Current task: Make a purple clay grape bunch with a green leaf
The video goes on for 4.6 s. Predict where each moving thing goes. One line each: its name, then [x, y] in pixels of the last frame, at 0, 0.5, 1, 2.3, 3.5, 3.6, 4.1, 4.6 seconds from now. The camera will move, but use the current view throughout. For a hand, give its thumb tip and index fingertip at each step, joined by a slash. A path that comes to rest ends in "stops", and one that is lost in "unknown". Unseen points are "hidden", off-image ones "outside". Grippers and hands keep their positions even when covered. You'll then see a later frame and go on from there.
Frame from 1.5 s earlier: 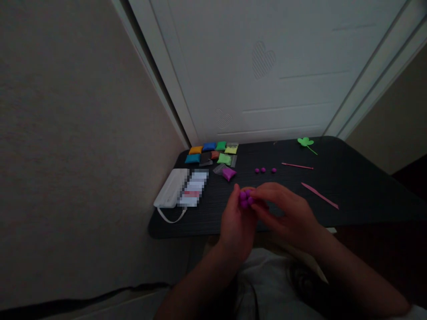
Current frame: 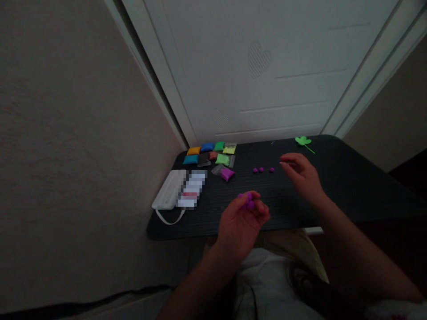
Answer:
purple clay grape bunch: [249, 201] [251, 203] [253, 206] [256, 211] [253, 208] stops
small purple clay ball: [272, 170] [272, 170] [266, 175] [259, 206] hidden hidden hidden hidden
left hand: [246, 195]/[257, 196] [250, 197]/[262, 198] [259, 205]/[266, 205] [265, 220]/[270, 220] [257, 206]/[260, 203] [257, 207]/[261, 204] [256, 206]/[260, 204] [243, 194]/[258, 197]
right hand: [285, 166]/[282, 159] [271, 170]/[271, 166] [269, 181]/[264, 171] [271, 212]/[255, 203] [257, 222]/[248, 198] stops

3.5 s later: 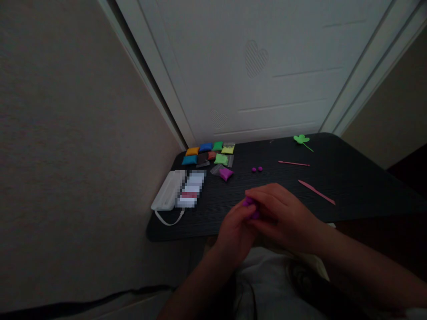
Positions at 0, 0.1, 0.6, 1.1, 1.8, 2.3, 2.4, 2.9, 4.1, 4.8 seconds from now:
purple clay grape bunch: [251, 208] [251, 208] [251, 209] [249, 208] [250, 203] [249, 206] [248, 204] [247, 198] [247, 196] [244, 197]
left hand: [255, 206]/[258, 202] [255, 206]/[259, 204] [255, 206]/[258, 204] [241, 194]/[256, 197] [256, 209]/[256, 194] [254, 211]/[252, 190] [252, 208]/[251, 189] [243, 197]/[242, 187] [243, 200]/[241, 189] [246, 203]/[241, 190]
right hand: [255, 222]/[246, 198] [255, 221]/[246, 198] [255, 222]/[246, 200] [254, 220]/[245, 196] [264, 219]/[257, 187] [257, 220]/[248, 200] [255, 215]/[247, 200] [249, 206]/[248, 193] [251, 204]/[248, 192] [252, 203]/[249, 194]

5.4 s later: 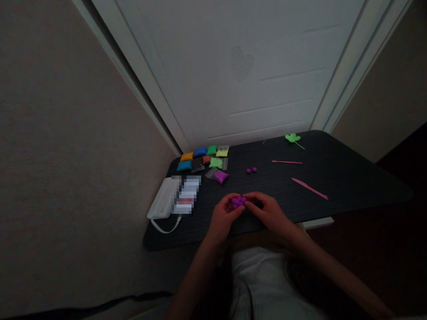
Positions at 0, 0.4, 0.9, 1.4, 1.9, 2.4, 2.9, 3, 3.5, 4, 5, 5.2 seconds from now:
small purple clay ball: [254, 170] [254, 170] [254, 170] [254, 170] [254, 170] [254, 170] [254, 170] [254, 170] [254, 170] [254, 170] [239, 192] [238, 191]
left hand: [244, 208]/[240, 196] [244, 208]/[236, 190] [239, 205]/[236, 192] [239, 204]/[237, 192] [239, 203]/[238, 193] [239, 203]/[237, 194] [238, 203]/[236, 194] [238, 203]/[236, 194] [233, 201]/[230, 189] [233, 199]/[231, 189] [236, 201]/[234, 190] [233, 200]/[235, 191]
right hand: [247, 204]/[242, 198] [248, 202]/[244, 195] [247, 205]/[244, 192] [247, 206]/[244, 193] [247, 206]/[244, 194] [246, 207]/[242, 196] [246, 207]/[242, 197] [245, 208]/[241, 197] [260, 172]/[257, 167] [256, 172]/[254, 169] [245, 195]/[236, 190] [244, 195]/[236, 190]

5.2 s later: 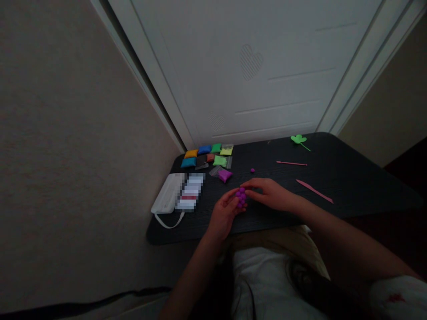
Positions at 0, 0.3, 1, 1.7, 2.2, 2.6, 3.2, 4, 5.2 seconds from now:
small purple clay ball: [242, 190] [243, 190] [247, 196] [246, 198] [248, 196] [248, 196] [247, 198] [248, 196] [248, 200]
right hand: [249, 194]/[240, 189] [246, 192]/[241, 190] [249, 201]/[248, 194] [249, 203]/[246, 198] [252, 200]/[247, 193] [252, 199]/[249, 194] [250, 202]/[247, 197] stops

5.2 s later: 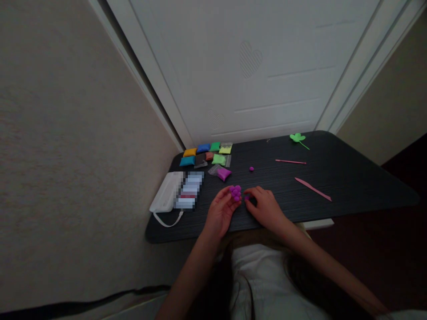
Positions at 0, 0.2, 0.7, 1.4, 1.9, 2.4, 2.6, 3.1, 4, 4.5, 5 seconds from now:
purple clay grape bunch: [236, 193] [238, 193] [242, 197] [242, 198] [242, 197] [242, 197] [241, 196] [240, 197] [231, 195] stops
left hand: [231, 195]/[231, 187] [234, 196]/[233, 188] [238, 198]/[239, 194] [240, 199]/[240, 192] [241, 202]/[240, 193] [240, 200]/[239, 191] [237, 198]/[238, 189] [236, 198]/[238, 190] [229, 195]/[228, 189] stops

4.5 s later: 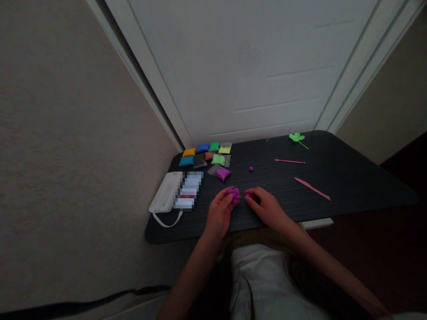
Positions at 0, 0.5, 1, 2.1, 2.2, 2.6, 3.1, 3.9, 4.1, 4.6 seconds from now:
purple clay grape bunch: [234, 196] [233, 195] [239, 199] [233, 193] [232, 193] [232, 194] [234, 193] [242, 193] stops
left hand: [232, 196]/[231, 188] [230, 196]/[230, 190] [240, 200]/[240, 192] [229, 195]/[229, 190] [227, 194]/[227, 190] [228, 193]/[229, 188] [228, 193]/[230, 186] [238, 199]/[234, 192] [235, 197]/[235, 194] [236, 197]/[237, 191]

